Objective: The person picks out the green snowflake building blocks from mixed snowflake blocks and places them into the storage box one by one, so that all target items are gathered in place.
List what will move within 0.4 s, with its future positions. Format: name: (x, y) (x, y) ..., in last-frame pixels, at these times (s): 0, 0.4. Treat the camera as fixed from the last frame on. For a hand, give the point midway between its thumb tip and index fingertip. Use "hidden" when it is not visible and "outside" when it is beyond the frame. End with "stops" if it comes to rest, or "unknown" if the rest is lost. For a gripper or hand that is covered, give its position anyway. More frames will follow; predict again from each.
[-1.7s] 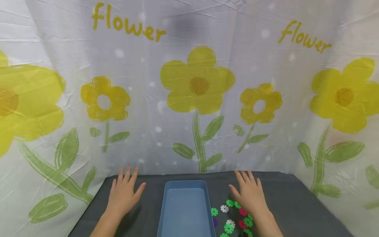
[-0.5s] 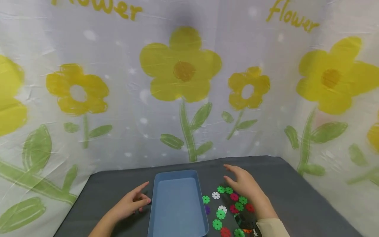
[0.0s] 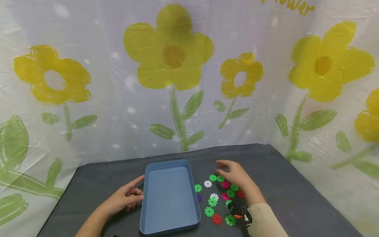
right hand: (211, 165) (209, 176)

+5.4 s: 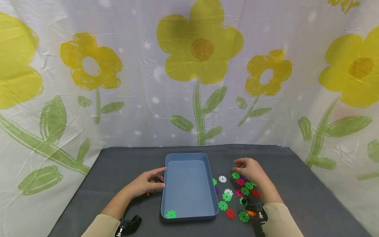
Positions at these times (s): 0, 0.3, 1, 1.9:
green snowflake block: (236, 175) (236, 175) (236, 173) (216, 160)
right hand: (228, 165) (231, 173) (231, 173) (210, 160)

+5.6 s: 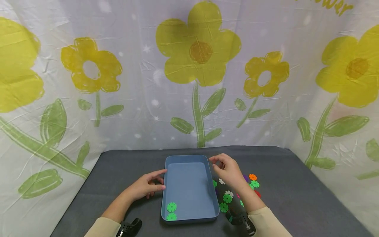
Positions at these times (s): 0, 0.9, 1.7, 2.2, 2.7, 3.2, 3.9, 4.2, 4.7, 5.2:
green snowflake block: (214, 184) hidden (214, 177) (216, 168) (213, 165) (190, 171) (172, 188) (174, 194) stops
right hand: (206, 162) (208, 180) (209, 177) (211, 169) (206, 165) (184, 172) (167, 188) (169, 193) (172, 187) (184, 174)

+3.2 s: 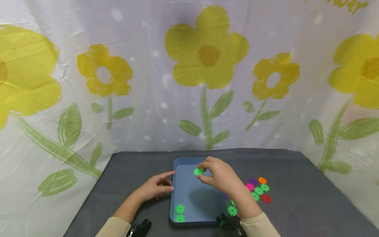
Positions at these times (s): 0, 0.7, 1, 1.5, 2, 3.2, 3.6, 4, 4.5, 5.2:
green snowflake block: (198, 172) (180, 189) (182, 195) stops
right hand: (192, 173) (175, 189) (177, 194) (180, 188) (192, 176) (242, 163) (257, 177) (259, 187) (258, 186) (260, 183)

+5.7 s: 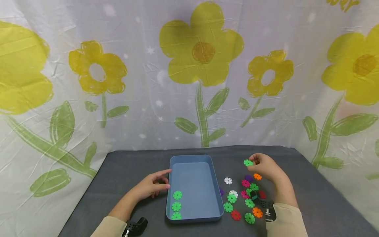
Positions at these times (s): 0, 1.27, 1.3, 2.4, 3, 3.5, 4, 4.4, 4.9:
green snowflake block: (248, 163) (185, 173) (184, 174) (177, 187) stops
right hand: (243, 165) (182, 173) (181, 173) (179, 182) (181, 175) (198, 164) (216, 158) (233, 161) (246, 178)

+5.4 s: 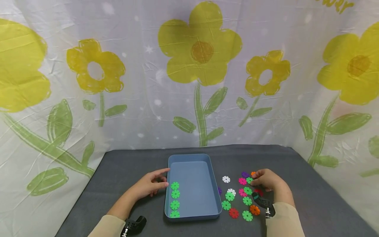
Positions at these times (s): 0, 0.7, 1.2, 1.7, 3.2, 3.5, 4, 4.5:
green snowflake block: (249, 180) (247, 176) (245, 175) (245, 172) (197, 152) (193, 155) (183, 164) (177, 176)
right hand: (246, 180) (243, 177) (240, 174) (240, 171) (195, 151) (190, 153) (179, 162) (173, 173)

